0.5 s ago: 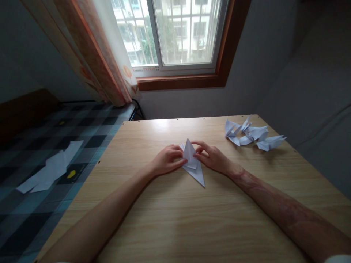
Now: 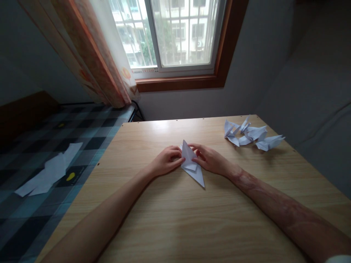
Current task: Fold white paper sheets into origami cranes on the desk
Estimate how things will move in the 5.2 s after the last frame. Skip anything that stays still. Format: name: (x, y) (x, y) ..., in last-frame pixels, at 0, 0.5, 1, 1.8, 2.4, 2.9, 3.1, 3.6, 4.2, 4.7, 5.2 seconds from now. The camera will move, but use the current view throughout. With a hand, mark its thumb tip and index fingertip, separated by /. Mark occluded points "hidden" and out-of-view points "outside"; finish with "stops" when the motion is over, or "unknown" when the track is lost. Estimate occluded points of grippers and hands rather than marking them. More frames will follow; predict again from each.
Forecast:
left hand: (187, 159)/(182, 164) (187, 163)/(186, 164) (187, 164)/(185, 159) (185, 160)/(189, 161) (184, 160)/(185, 160) (184, 164)/(184, 163) stops
right hand: (194, 159)/(187, 146) (196, 169)/(189, 172) (192, 159)/(192, 154) (194, 156)/(189, 145) (193, 162)/(191, 160) (190, 163)/(188, 161) (192, 158)/(187, 158) (193, 159)/(187, 160) (191, 162)/(191, 164) stops

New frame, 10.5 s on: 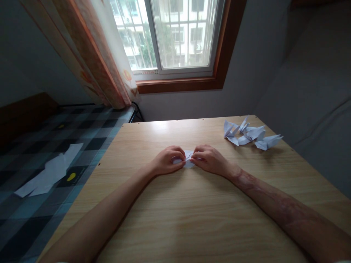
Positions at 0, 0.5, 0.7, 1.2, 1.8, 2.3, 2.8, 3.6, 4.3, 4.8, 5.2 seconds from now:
left hand: (187, 163)/(186, 163) (187, 160)/(188, 160) (185, 162)/(190, 161) (183, 165)/(191, 162) (184, 167)/(189, 163) (184, 171)/(187, 164) (185, 164)/(184, 155) (185, 163)/(184, 151) (183, 157)/(182, 156) (181, 162)/(189, 156) (184, 161)/(188, 158)
right hand: (191, 161)/(193, 162) (192, 159)/(191, 161) (193, 159)/(191, 161) (201, 159)/(191, 161) (194, 164)/(189, 160) (195, 168)/(189, 163) (194, 163)/(191, 163) (191, 158)/(193, 160) (191, 159)/(188, 150) (197, 158)/(189, 156) (195, 160)/(187, 157)

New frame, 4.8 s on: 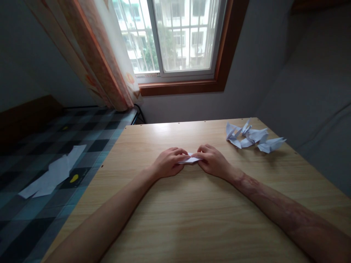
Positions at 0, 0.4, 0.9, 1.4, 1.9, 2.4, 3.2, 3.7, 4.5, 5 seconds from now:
left hand: (183, 164)/(191, 158) (186, 163)/(191, 160) (187, 165)/(191, 162) (188, 165)/(191, 162) (189, 167)/(190, 163) (188, 167)/(188, 168) (186, 164)/(190, 163) (184, 160)/(188, 161) (187, 162)/(189, 163) (189, 172)/(190, 164)
right hand: (200, 160)/(191, 158) (197, 162)/(190, 159) (198, 164)/(189, 159) (197, 161)/(190, 161) (196, 163)/(187, 160) (194, 165)/(195, 168) (197, 160)/(193, 162) (201, 162)/(193, 159) (198, 167)/(190, 159) (194, 167)/(191, 165)

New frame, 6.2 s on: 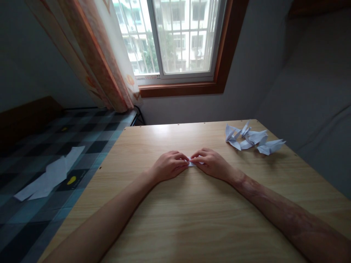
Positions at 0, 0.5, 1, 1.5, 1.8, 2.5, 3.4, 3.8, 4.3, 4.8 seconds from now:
partly folded white paper crane: (190, 162) (190, 161) (189, 162) (190, 164) (191, 162) (186, 156) (189, 161) (189, 159) (189, 160) (185, 155)
left hand: (187, 167)/(190, 167) (185, 160)/(188, 161) (186, 161)/(188, 161) (187, 162)/(188, 160) (186, 163)/(190, 160) (188, 155)/(182, 156) (192, 162)/(191, 159) (192, 164)/(192, 160) (192, 164)/(192, 159) (189, 158)/(188, 153)
right hand: (194, 163)/(189, 164) (194, 160)/(192, 162) (193, 160)/(191, 159) (193, 163)/(193, 162) (193, 161)/(193, 162) (194, 158)/(197, 157) (192, 160)/(192, 161) stops

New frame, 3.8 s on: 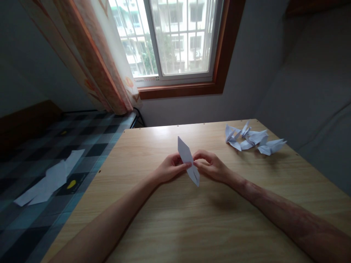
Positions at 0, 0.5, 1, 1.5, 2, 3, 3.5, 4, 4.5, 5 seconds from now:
partly folded white paper crane: (189, 161) (189, 162) (185, 157) (178, 151) (176, 152) (188, 166) (190, 167) stops
left hand: (192, 166)/(192, 162) (192, 166)/(192, 161) (189, 159)/(188, 155) (184, 154)/(183, 153) (181, 153)/(180, 150) (192, 164)/(191, 168) (192, 161)/(191, 164) (193, 163)/(194, 167) (193, 165)/(194, 157) (193, 164)/(193, 153)
right hand: (194, 162)/(192, 163) (193, 163)/(193, 162) (191, 170)/(192, 163) (195, 162)/(193, 161) (196, 156)/(195, 156) (193, 166)/(193, 159) (191, 164)/(195, 165) (193, 160)/(197, 152) (193, 160)/(196, 152) (194, 160)/(197, 149)

